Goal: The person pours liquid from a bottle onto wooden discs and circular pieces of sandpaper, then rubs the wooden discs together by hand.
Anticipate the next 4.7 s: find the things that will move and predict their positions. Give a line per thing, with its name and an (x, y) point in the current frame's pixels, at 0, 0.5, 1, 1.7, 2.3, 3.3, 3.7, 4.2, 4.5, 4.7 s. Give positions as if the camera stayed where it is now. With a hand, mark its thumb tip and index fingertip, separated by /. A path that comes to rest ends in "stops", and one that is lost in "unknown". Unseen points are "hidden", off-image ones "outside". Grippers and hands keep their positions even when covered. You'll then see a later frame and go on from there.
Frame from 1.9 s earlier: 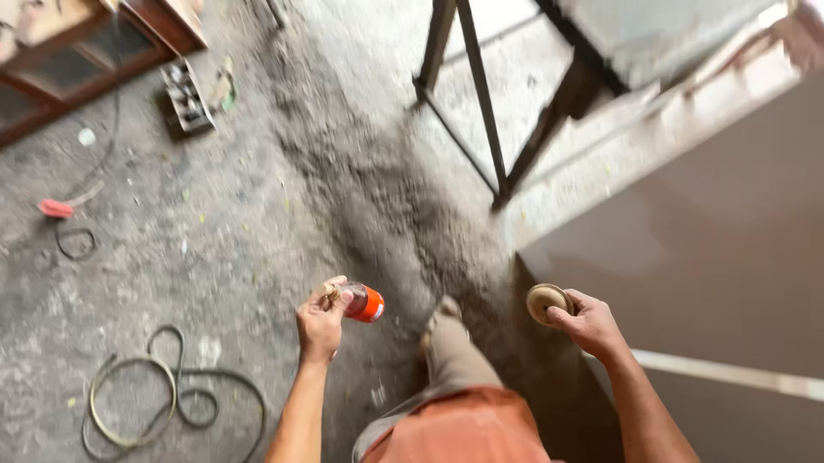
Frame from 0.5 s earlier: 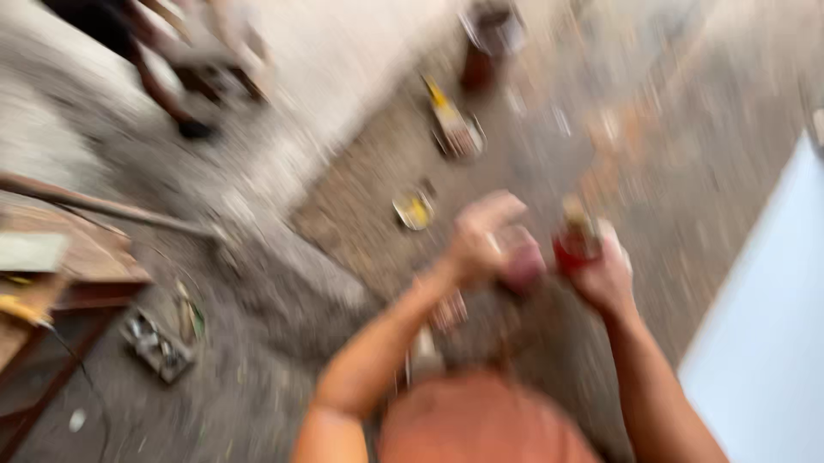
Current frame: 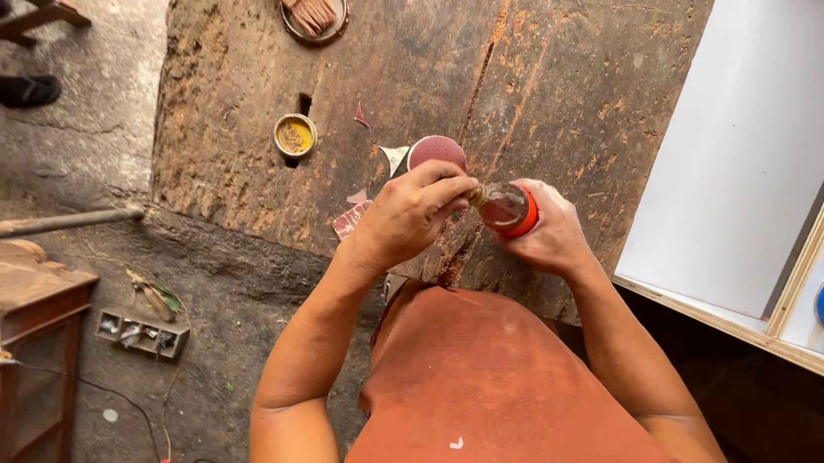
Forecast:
glass glue bottle with red label: (507, 208) (570, 220) (547, 215) (456, 222) (450, 221) (462, 208) (459, 238) (463, 231) (468, 219) (459, 225)
small cork stopper: (469, 193) (405, 83) (399, 81) stops
round red sandpaper disc with pale back: (438, 156) (438, 156) (434, 168) (364, 258) (351, 255) (366, 257) (369, 263) (377, 261) (365, 269) (361, 266)
left hand: (463, 202)/(473, 180) (401, 77)/(397, 71) (450, 193)/(436, 139) (363, 249)/(372, 226) (359, 241)/(367, 217) (363, 236)/(375, 216) (368, 239)/(380, 221) (368, 234)/(379, 221) (359, 247)/(368, 223) (357, 244)/(367, 222)
right hand: (493, 228)/(509, 185) (542, 251)/(561, 211) (527, 252)/(545, 206) (489, 234)/(473, 193) (481, 233)/(461, 190) (485, 232)/(478, 186) (481, 258)/(466, 209) (480, 253)/(470, 208) (486, 255)/(479, 211) (478, 257)/(470, 205)

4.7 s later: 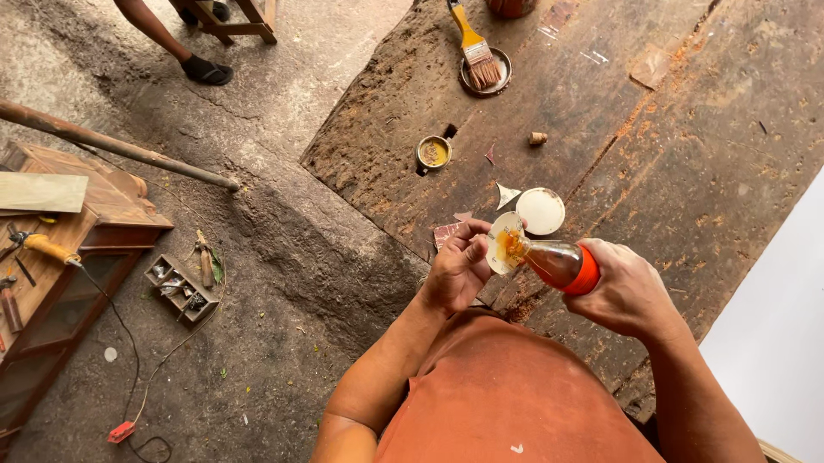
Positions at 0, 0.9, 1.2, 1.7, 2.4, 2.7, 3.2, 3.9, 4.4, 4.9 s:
glass glue bottle with red label: (560, 265) (564, 273) (567, 270) (575, 270) (561, 277) (558, 281) (567, 273) (568, 276) (574, 270) (578, 266)
round red sandpaper disc with pale back: (506, 243) (506, 246) (518, 250) (522, 249) (509, 238) (513, 239) (517, 247) (516, 246) (516, 237) (512, 232)
left hand: (477, 244)/(489, 232) (476, 244)/(490, 233) (501, 246)/(509, 239) (499, 264)/(509, 245) (487, 239)/(503, 223) (488, 242)/(503, 224) (495, 247)/(509, 231) (497, 244)/(513, 233) (488, 232)/(509, 222) (484, 236)/(505, 220)
right hand: (570, 298)/(575, 252) (577, 304)/(582, 263) (573, 308)/(574, 262) (582, 305)/(586, 265) (567, 313)/(571, 275) (573, 314)/(573, 272) (565, 311)/(573, 276) (571, 314)/(580, 282) (574, 312)/(583, 276) (575, 312)/(581, 273)

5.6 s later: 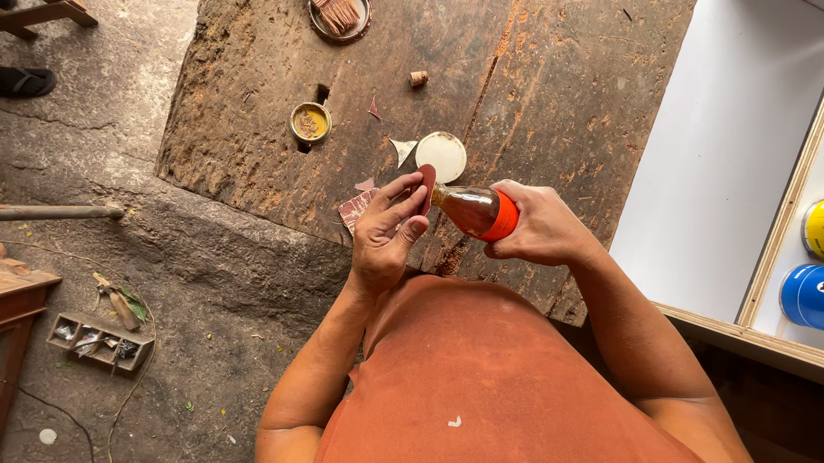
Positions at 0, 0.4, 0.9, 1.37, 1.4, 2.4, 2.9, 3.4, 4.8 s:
glass glue bottle with red label: (480, 212) (482, 213) (513, 95) (486, 54) stops
small cork stopper: (418, 78) (418, 78) (418, 78) (418, 78) (418, 78) outside (516, 5) (513, 4) hidden
round red sandpaper disc with pale back: (426, 188) (428, 186) (361, 171) (330, 203) (327, 201) (293, 210) (317, 225) (344, 216) (390, 207)
round wooden backing disc: (440, 157) (440, 157) (440, 157) (440, 157) (440, 157) (440, 157) (440, 157) (440, 157) (470, 200)
left hand: (428, 223)/(426, 190) (431, 219)/(426, 189) (325, 176)/(355, 158) (293, 217)/(319, 191) (290, 218)/(315, 193) (255, 229)/(281, 187) (282, 243)/(311, 212) (305, 228)/(336, 197) (342, 212)/(382, 187)
right hand: (489, 253)/(482, 207) (491, 254)/(484, 209) (489, 145)/(499, 100) (478, 114)/(499, 86) (485, 126)/(503, 104) outside outside (476, 92)/(491, 93) (495, 203)/(461, 162)

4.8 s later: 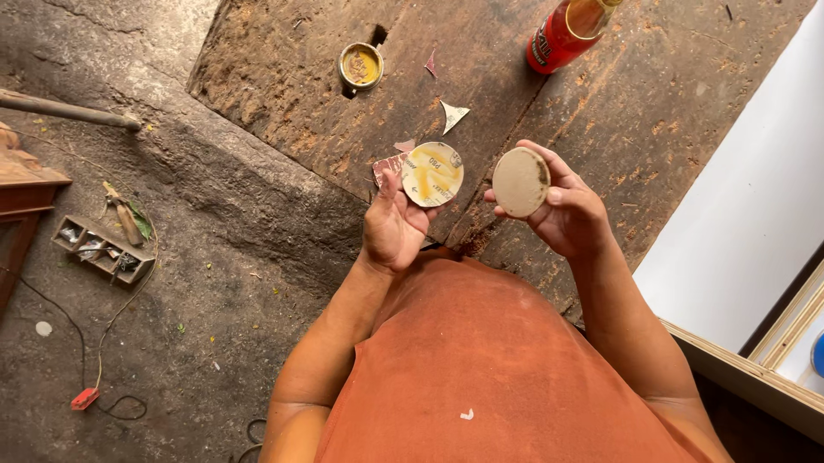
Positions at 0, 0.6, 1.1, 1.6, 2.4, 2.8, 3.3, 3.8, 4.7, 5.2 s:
round red sandpaper disc with pale back: (431, 174) (445, 180) (460, 185) (458, 185) (464, 183) (462, 187) (460, 184) (468, 172) (470, 189) (475, 171)
round wooden backing disc: (520, 183) (461, 180) (475, 180) (474, 183) (483, 173) (483, 174) (480, 164) (487, 159) (487, 166) (498, 150)
left hand: (381, 168)/(425, 150) (400, 195)/(453, 151) (422, 200)/(468, 154) (406, 184)/(467, 158) (420, 194)/(475, 153) (410, 187)/(474, 156) (406, 190)/(470, 157) (422, 197)/(474, 146) (415, 190)/(481, 156) (428, 194)/(483, 146)
right hand: (550, 191)/(519, 140) (455, 209)/(458, 153) (469, 212)/(467, 157) (473, 214)/(466, 169) (474, 205)/(482, 150) (469, 205)/(469, 152) (465, 204)/(470, 145) (471, 188)/(485, 131) (477, 199)/(481, 142) (481, 183)/(496, 125)

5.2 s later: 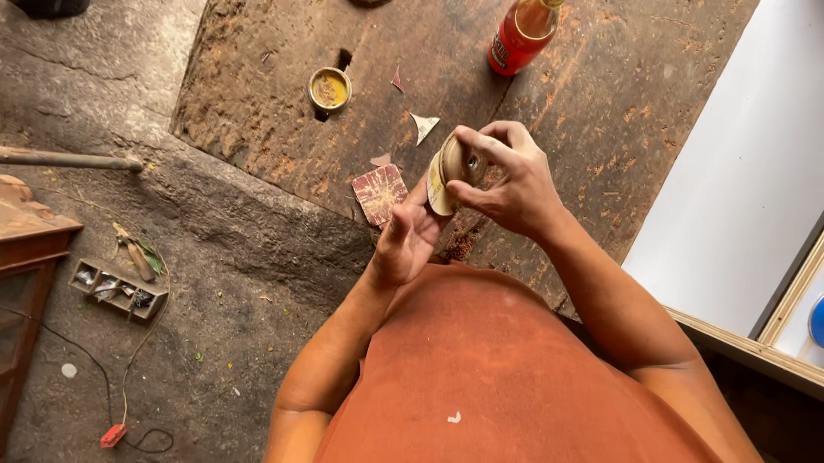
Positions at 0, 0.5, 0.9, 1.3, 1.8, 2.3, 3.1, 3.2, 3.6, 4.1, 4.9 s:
round red sandpaper disc with pale back: (439, 185) (431, 185) (432, 196) (435, 200) (438, 191) (438, 188) (433, 190) (432, 176) (445, 181) (463, 179) (436, 193)
round wooden backing disc: (462, 162) (452, 178) (455, 195) (460, 182) (461, 188) (462, 173) (449, 188) (449, 165) (456, 174) (468, 174) (455, 186)
left hand: (391, 214)/(448, 160) (380, 203)/(437, 157) (387, 218)/(445, 164) (381, 220)/(444, 167) (396, 218)/(446, 163) (387, 214)/(450, 163) (400, 224)/(445, 152) (397, 227)/(444, 149) (436, 246)/(438, 156) (500, 290)/(465, 180) (389, 223)/(446, 160)
right hand: (452, 195)/(456, 139) (448, 206)/(446, 151) (449, 219)/(445, 163) (453, 213)/(447, 159) (455, 206)/(458, 153) (453, 202)/(455, 147) (444, 211)/(440, 152) (444, 201)/(445, 141) (449, 195)/(456, 133) (487, 188)/(462, 146) (458, 213)/(449, 159)

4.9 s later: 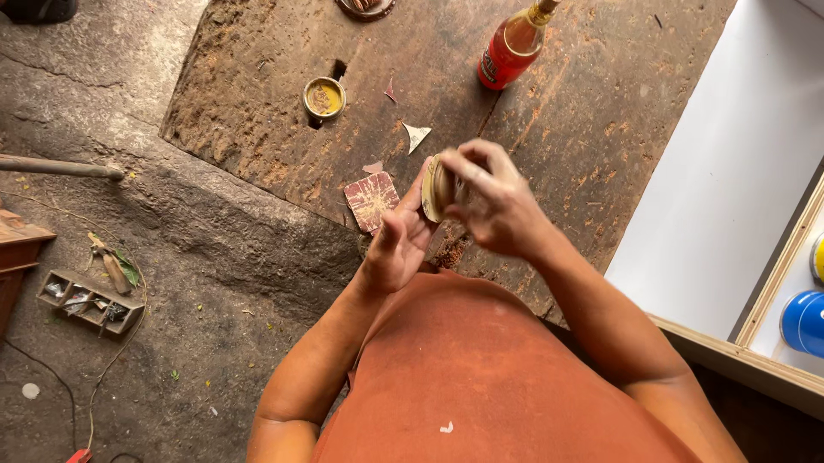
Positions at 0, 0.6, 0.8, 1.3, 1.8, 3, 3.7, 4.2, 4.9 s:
round red sandpaper disc with pale back: (430, 190) (429, 170) (424, 177) (424, 189) (425, 193) (434, 191) (429, 192) (429, 174) (435, 164)
round wooden backing disc: (447, 185) (444, 168) (441, 173) (445, 175) (446, 176) (461, 181) (456, 170) (451, 162) (456, 157)
left hand: (385, 217)/(439, 159) (371, 194)/(418, 153) (396, 222)/(425, 155) (368, 204)/(430, 158) (388, 218)/(431, 163) (387, 214)/(448, 167) (378, 210)/(443, 168) (388, 204)/(429, 152) (383, 202)/(430, 142)
right hand: (450, 212)/(442, 158) (441, 200)/(439, 143) (434, 199)/(434, 147) (440, 198)/(437, 148) (439, 200)/(443, 146) (450, 207)/(452, 155) (444, 198)/(454, 139) (440, 187)/(452, 132) (449, 179)/(460, 125)

